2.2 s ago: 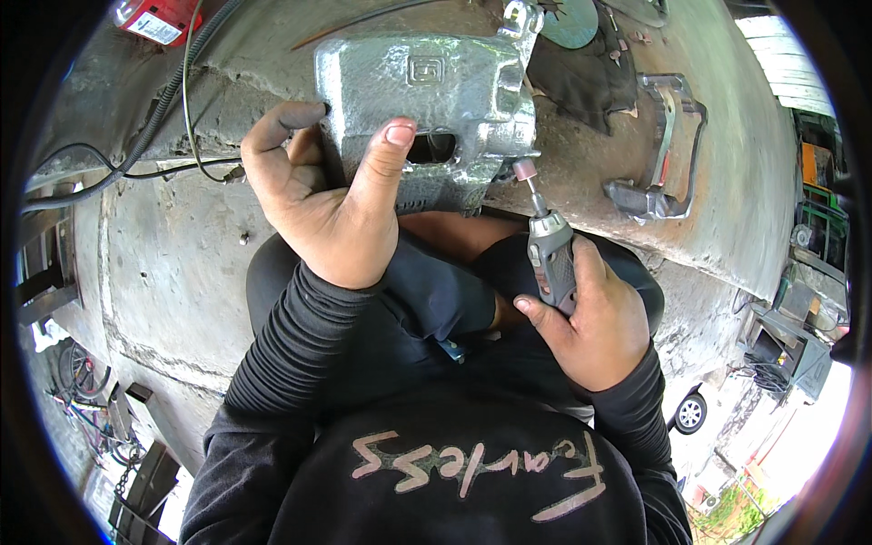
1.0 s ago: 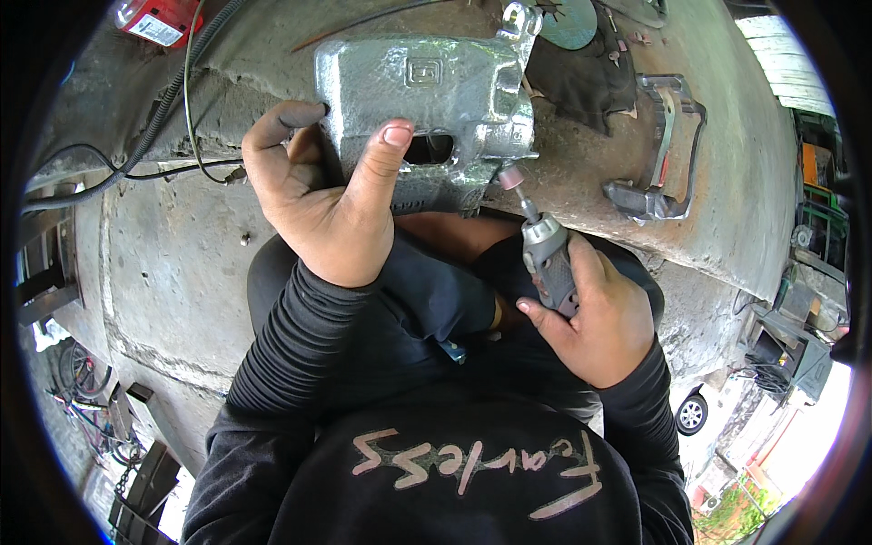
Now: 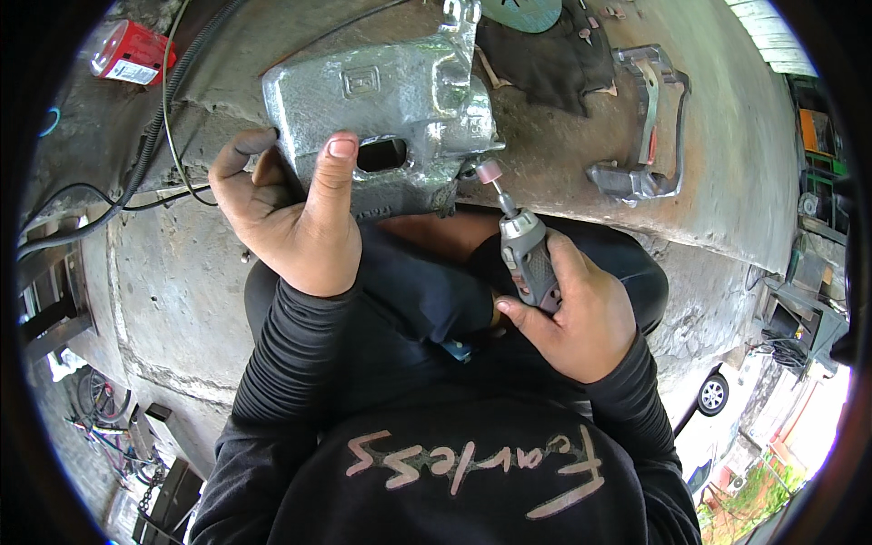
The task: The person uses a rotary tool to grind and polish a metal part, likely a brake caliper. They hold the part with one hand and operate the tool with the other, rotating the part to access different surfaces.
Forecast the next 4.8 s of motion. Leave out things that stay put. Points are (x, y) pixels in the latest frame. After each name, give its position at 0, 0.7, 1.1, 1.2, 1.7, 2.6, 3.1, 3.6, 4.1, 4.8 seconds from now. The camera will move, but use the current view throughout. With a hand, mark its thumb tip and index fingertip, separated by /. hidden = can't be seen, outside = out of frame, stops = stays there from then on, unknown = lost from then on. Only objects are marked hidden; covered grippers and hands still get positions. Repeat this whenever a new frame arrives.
silver metal brake caliper: (381, 128) (382, 119) (382, 127) (384, 127) (400, 138) (384, 132) (379, 106) (474, 81) (489, 90) (465, 103)
gray rotary tool with pink grinding bit: (530, 262) (583, 308) (567, 294) (576, 279) (554, 284) (554, 272) (620, 228) (651, 180) (650, 161) (663, 154)
left hand: (346, 138)/(262, 133) (335, 111)/(264, 109) (348, 122)/(271, 116) (356, 134)/(271, 125) (402, 183)/(293, 167) (351, 155)/(273, 147) (333, 78)/(278, 62) (482, 4)/outside (493, 1)/outside outside
right hand: (507, 304)/(542, 244) (603, 348)/(571, 251) (537, 358)/(558, 289) (544, 350)/(579, 282) (536, 327)/(580, 261) (540, 319)/(584, 249) (625, 276)/(637, 183) (683, 236)/(674, 142) (676, 215)/(681, 141) (693, 215)/(701, 130)

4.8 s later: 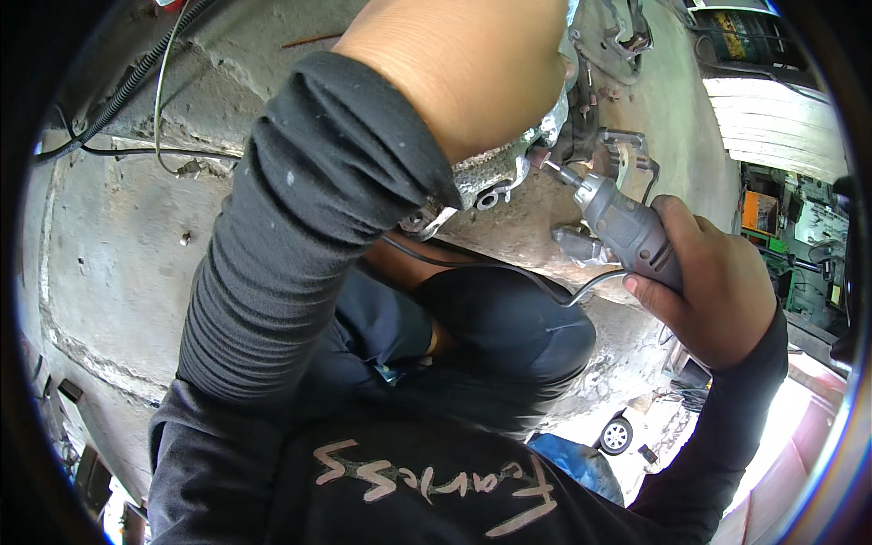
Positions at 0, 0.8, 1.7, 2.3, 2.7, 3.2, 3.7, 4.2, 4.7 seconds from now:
silver metal brake caliper: (497, 157) (499, 176) (497, 165) (496, 165) (491, 167) (481, 141) (448, 91) (481, 97) (495, 111)
gray rotary tool with pink grinding bit: (631, 233) (639, 223) (643, 224) (650, 225) (639, 222) (636, 228) (609, 269) (521, 267) (511, 282)
left hand: (541, 51)/(537, 2) (530, 32)/(529, 5) (531, 43)/(533, 12) (538, 47)/(528, 10) (539, 46)/(529, 9) (526, 51)/outside (455, 21)/outside (463, 2)/outside (486, 15)/(495, 7)
right hand: (645, 285)/(668, 221) (642, 274)/(668, 212) (658, 279)/(673, 207) (651, 279)/(671, 210) (659, 279)/(669, 204) (639, 280)/(661, 211) (597, 313)/(600, 235) (511, 318)/(549, 235) (499, 335)/(542, 252)

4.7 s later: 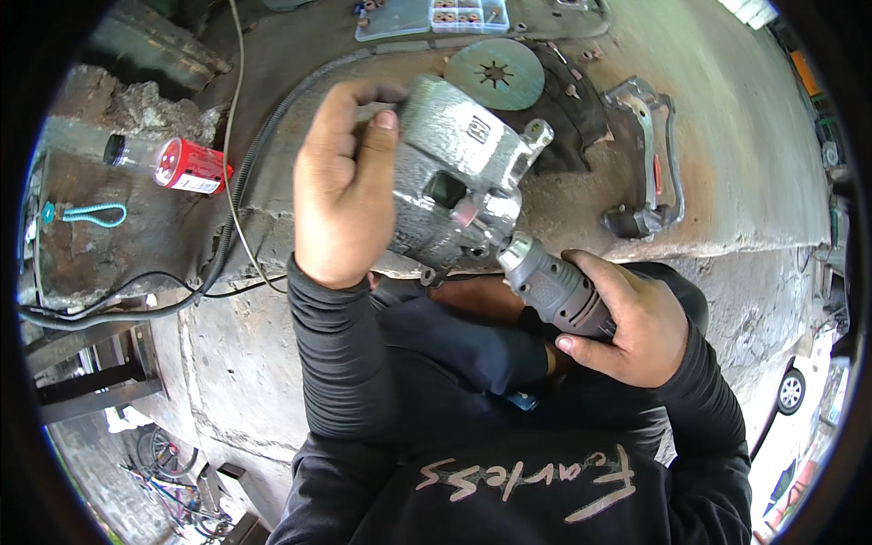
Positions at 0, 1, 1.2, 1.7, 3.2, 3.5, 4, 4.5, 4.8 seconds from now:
silver metal brake caliper: (450, 170) (421, 183) (424, 174) (427, 175) (436, 175) (443, 176) (441, 173) (444, 168) (441, 177)
gray rotary tool with pink grinding bit: (559, 290) (558, 265) (568, 255) (561, 267) (582, 253) (582, 249) (587, 259) (572, 274) (579, 267)
left hand: (389, 114)/(395, 98) (368, 120)/(356, 104) (375, 124)/(358, 106) (378, 124)/(359, 100) (414, 135)/(385, 98) (405, 129)/(379, 96) (411, 136)/(383, 94) (396, 128)/(388, 97) (401, 117)/(405, 92)
right hand: (565, 341)/(577, 251) (545, 307)/(563, 239) (555, 299)/(570, 233) (552, 312)/(568, 239) (576, 309)/(594, 223) (580, 309)/(595, 222) (581, 317)/(596, 227) (569, 327)/(586, 232) (573, 324)/(590, 226)

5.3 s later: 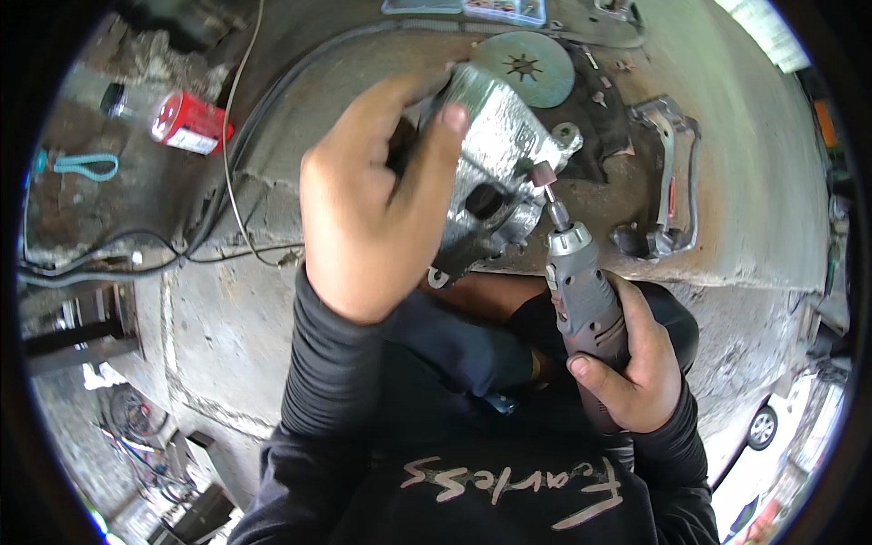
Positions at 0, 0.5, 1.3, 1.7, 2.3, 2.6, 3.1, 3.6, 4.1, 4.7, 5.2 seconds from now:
silver metal brake caliper: (490, 170) (439, 233) (436, 244) (439, 252) (444, 250) (442, 248) (439, 248) (452, 240) (505, 176) (517, 165) (504, 159)
gray rotary tool with pink grinding bit: (589, 307) (589, 347) (572, 342) (580, 348) (576, 353) (578, 345) (578, 346) (614, 341) (653, 379) (668, 413) (635, 408)
left hand: (450, 121)/(438, 92) (379, 271)/(316, 222) (404, 310)/(327, 253) (423, 317)/(343, 267) (425, 330)/(341, 262) (422, 319)/(346, 270) (416, 316)/(341, 268) (412, 283)/(354, 233) (526, 156)/(495, 94) (569, 145)/(548, 84) (556, 141)/(505, 60)
right hand: (572, 363)/(599, 273) (572, 401)/(610, 309) (566, 400)/(599, 293) (574, 408)/(610, 302) (570, 407)/(606, 302) (571, 406)/(603, 303) (570, 406)/(602, 304) (595, 404)/(615, 298) (701, 372)/(638, 327) (698, 417)/(645, 385) (640, 427)/(618, 368)

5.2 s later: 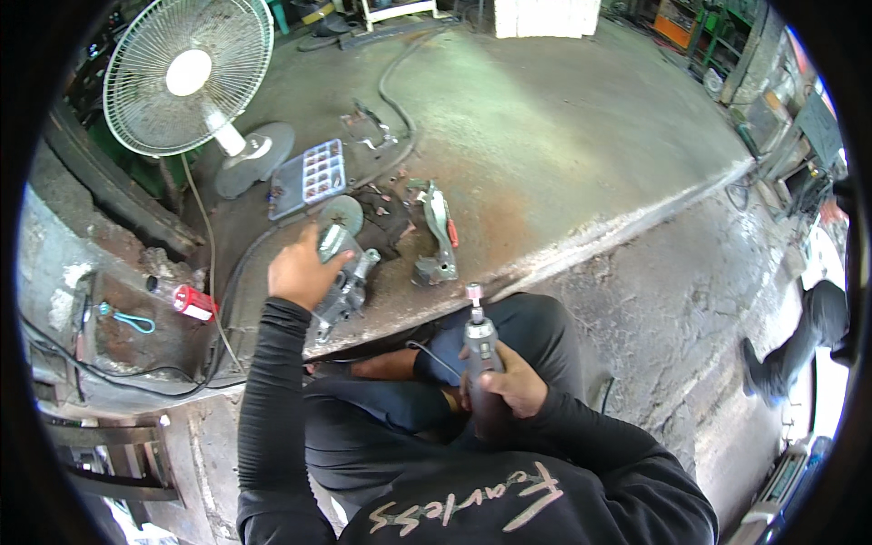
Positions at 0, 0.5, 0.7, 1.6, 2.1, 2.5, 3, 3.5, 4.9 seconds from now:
silver metal brake caliper: (343, 275) (355, 277) (347, 283) (307, 317) (301, 338) (325, 299) (332, 300) stops
gray rotary tool with pink grinding bit: (485, 373) (451, 397) (466, 382) (486, 359) (483, 343) (483, 347) (481, 348) (482, 346) (464, 326)
left hand: (347, 253)/(313, 228) (346, 252)/(323, 229) (375, 236)/(343, 232) (307, 351)/(273, 317) (328, 386)/(301, 353) (366, 343)/(326, 314) (373, 357)/(337, 332) (365, 358)/(328, 337) (458, 374)/(442, 320)
right hand: (479, 380)/(463, 356) (458, 433)/(440, 397) (480, 424)/(452, 392) (502, 379)/(466, 359) (501, 364)/(466, 346) (504, 367)/(464, 349) (503, 365)/(462, 352) (514, 337)/(462, 354) (505, 310)/(467, 319)

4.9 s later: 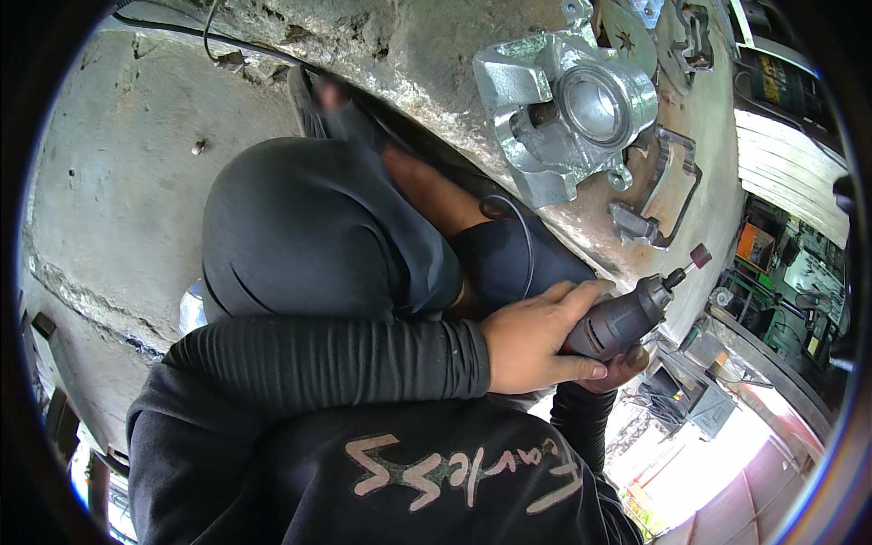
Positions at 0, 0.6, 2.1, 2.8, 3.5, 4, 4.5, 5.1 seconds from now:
silver metal brake caliper: (561, 112) (561, 112) (556, 136) stops
gray rotary tool with pink grinding bit: (616, 324) (610, 325) (533, 298) (531, 301) (526, 298) (518, 297) stops
left hand: (592, 375)/(599, 284) (590, 359)/(613, 289) (478, 174)/(480, 182) (488, 191)/(484, 188) stops
right hand: (649, 359)/(605, 302) (638, 354)/(583, 301) (511, 348)/(541, 280) (505, 344)/(562, 283) (499, 342)/(560, 279) (485, 340)/(552, 277) (487, 338)/(552, 275) (481, 343)/(549, 276)

